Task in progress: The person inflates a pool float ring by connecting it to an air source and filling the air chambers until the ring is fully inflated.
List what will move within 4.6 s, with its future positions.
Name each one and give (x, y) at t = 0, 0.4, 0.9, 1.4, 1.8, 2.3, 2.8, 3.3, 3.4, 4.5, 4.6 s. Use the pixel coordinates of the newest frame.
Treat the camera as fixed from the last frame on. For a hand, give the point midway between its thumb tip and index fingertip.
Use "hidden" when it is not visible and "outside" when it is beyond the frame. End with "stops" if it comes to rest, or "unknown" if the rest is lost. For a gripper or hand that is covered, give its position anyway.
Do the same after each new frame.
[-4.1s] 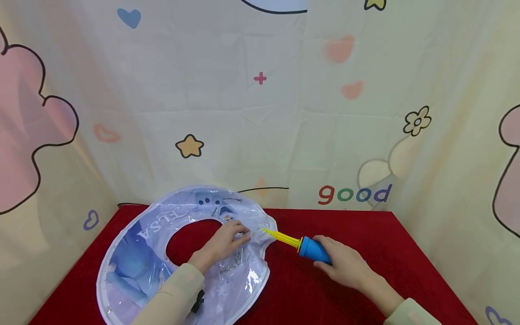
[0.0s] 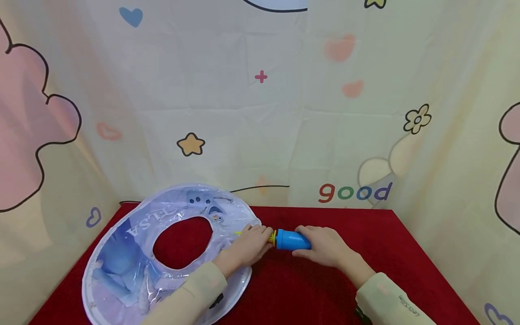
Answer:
blue hand pump with yellow nozzle: (291, 240) (301, 239) (318, 231) (293, 235) (284, 233) (314, 236) (304, 234) (281, 235) (285, 236) (285, 231) (281, 231)
left hand: (274, 236) (269, 236) (264, 232) (266, 231) stops
right hand: (294, 238) (310, 234) (328, 227) (299, 230) (289, 231) (322, 232) (310, 229) (285, 230) (290, 231) (288, 226) (284, 226)

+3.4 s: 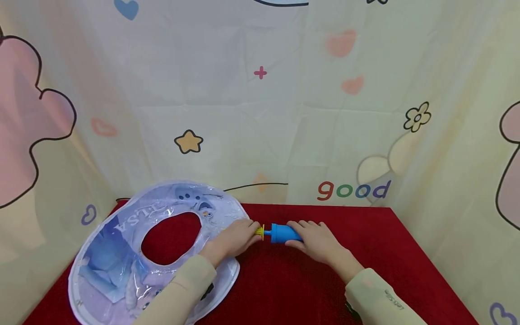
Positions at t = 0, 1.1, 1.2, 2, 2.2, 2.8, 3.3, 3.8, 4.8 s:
blue hand pump with yellow nozzle: (284, 234) (283, 229) (279, 229) (315, 228) (314, 228) (278, 226) (301, 224) (311, 219) (299, 224)
right hand: (288, 229) (286, 224) (282, 224) (321, 223) (320, 223) (280, 221) (305, 219) (317, 213) (304, 220)

